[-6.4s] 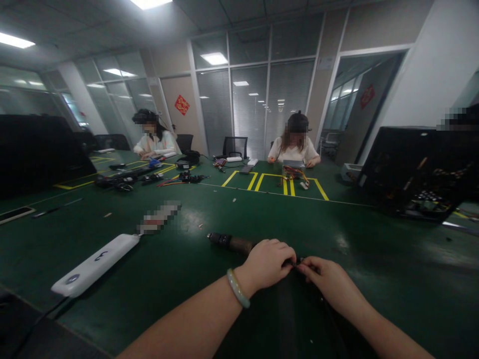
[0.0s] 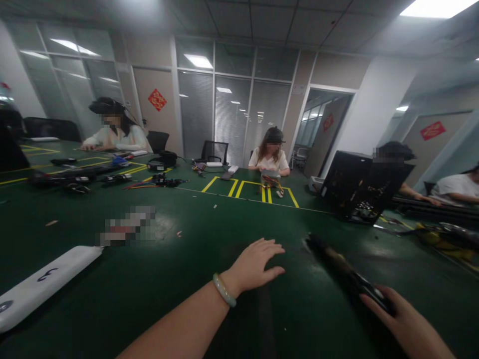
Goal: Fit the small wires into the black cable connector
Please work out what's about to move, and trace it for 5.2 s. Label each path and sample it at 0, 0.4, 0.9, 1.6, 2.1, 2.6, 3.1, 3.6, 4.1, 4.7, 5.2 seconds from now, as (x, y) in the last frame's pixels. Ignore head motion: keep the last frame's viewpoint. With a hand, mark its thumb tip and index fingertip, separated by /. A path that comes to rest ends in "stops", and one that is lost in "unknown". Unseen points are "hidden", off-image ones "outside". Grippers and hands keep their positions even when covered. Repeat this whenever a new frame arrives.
black and brown cylindrical tool with wired cable connector: (350, 276) (244, 254) (243, 253) (241, 266) (236, 254) stops
left hand: (284, 271)/(286, 251) (266, 249)/(267, 243) (270, 261)/(267, 244) (272, 276)/(275, 266) (265, 268)/(268, 256) (270, 267)/(273, 263) (270, 268)/(273, 266) (270, 268)/(275, 261) (271, 267)/(273, 265) (273, 268)/(277, 263) (272, 267)/(273, 264)
right hand: (354, 291)/(347, 278) (271, 271)/(269, 249) (306, 273)/(309, 270) (294, 288)/(294, 293) (281, 271)/(283, 274) stops

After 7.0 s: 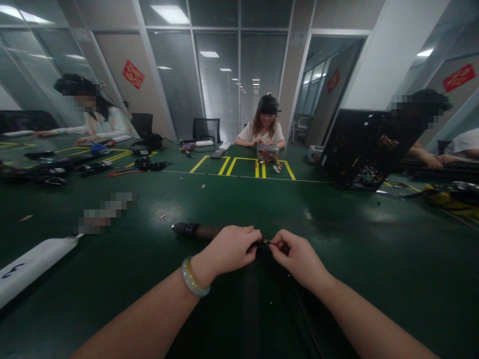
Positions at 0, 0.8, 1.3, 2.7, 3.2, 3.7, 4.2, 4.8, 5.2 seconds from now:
right hand: (273, 247)/(274, 249) (267, 252)/(266, 253) (270, 249)/(269, 252) (279, 245)/(277, 247) (276, 249)/(274, 250) (280, 237)/(279, 240) (275, 250)/(274, 251) stops

